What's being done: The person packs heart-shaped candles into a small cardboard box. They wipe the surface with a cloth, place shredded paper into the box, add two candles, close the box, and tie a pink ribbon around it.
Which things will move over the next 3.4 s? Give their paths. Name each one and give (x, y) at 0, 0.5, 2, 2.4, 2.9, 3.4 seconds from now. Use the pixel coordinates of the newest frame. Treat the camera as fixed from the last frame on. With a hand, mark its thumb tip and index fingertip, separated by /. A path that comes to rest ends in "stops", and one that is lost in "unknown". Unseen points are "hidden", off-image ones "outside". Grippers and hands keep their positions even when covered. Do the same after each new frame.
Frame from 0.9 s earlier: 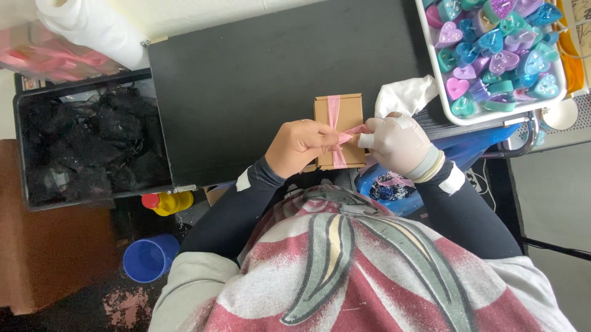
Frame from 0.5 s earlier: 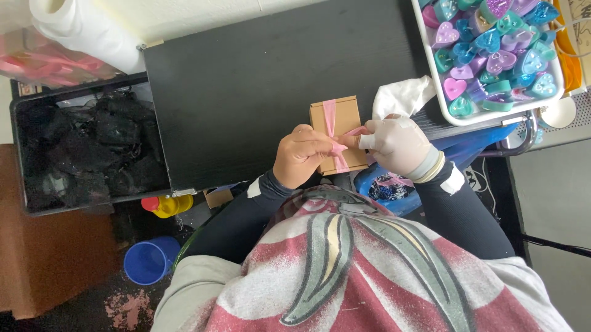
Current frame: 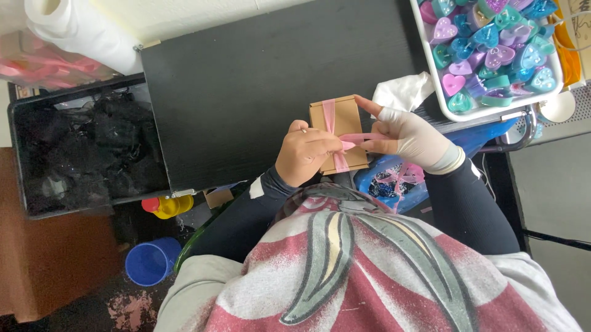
small brown cardboard box: (338, 135) (338, 135) (335, 140) (335, 138) (333, 135) (326, 135)
pink ribbon: (345, 142) (338, 140) (336, 146) (334, 146) (332, 145) (327, 145)
left hand: (335, 147)/(342, 148) (343, 149)/(329, 105) (343, 146)/(326, 117) (335, 152)/(328, 114) (299, 148)/(293, 132) (300, 154)/(291, 142)
right hand: (369, 145)/(358, 105) (339, 132)/(336, 94) (344, 152)/(350, 120) (346, 145)/(355, 140) (362, 130)/(364, 131) (359, 134)/(367, 125)

